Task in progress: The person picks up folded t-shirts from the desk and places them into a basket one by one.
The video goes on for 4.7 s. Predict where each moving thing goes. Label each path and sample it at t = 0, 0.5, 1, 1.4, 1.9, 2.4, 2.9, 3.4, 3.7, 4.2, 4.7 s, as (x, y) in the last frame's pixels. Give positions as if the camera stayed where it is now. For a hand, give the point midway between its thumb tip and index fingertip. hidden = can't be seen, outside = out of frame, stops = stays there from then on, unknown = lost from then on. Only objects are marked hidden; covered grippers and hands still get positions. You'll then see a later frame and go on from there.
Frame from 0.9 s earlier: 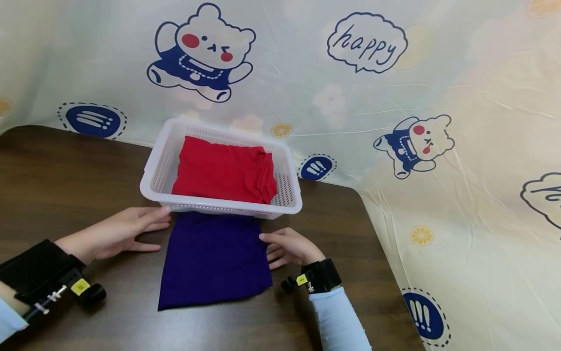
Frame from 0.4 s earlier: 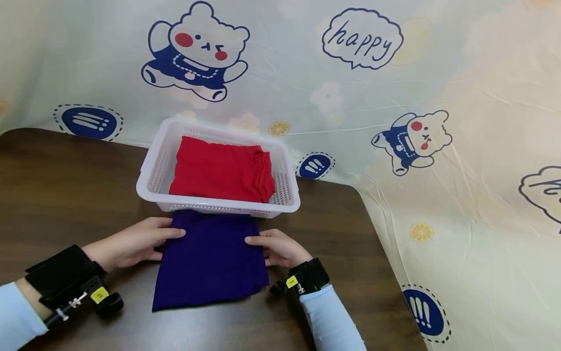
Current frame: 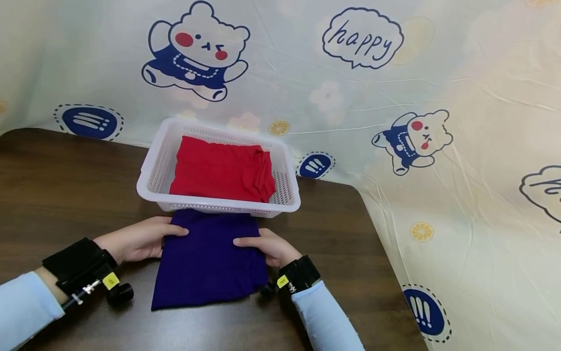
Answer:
folded purple t-shirt: (210, 257) (208, 257) (209, 258) (210, 258) (211, 258) (213, 256) (212, 252) (213, 247) (215, 240) (216, 226) (220, 209)
left hand: (183, 230) (189, 229) (190, 234) (188, 233) (188, 233) (189, 233) (187, 227) (186, 221) (187, 214) (186, 199) (189, 182)
right hand: (225, 241) (221, 241) (224, 243) (225, 243) (227, 242) (231, 239) (232, 236) (234, 232) (237, 225) (238, 210) (242, 195)

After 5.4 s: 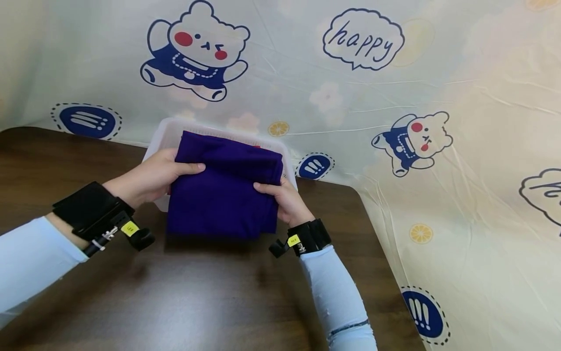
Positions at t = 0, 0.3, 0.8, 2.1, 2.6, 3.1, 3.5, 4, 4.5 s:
folded purple t-shirt: (225, 187) (226, 178) (226, 170) (225, 161) (223, 166) stops
left hand: (198, 161) (198, 153) (198, 146) (196, 139) (194, 147) (192, 145) (190, 144) (187, 144) (183, 146)
right hand: (246, 180) (245, 173) (245, 166) (242, 155) (239, 164) (239, 163) (240, 162) stops

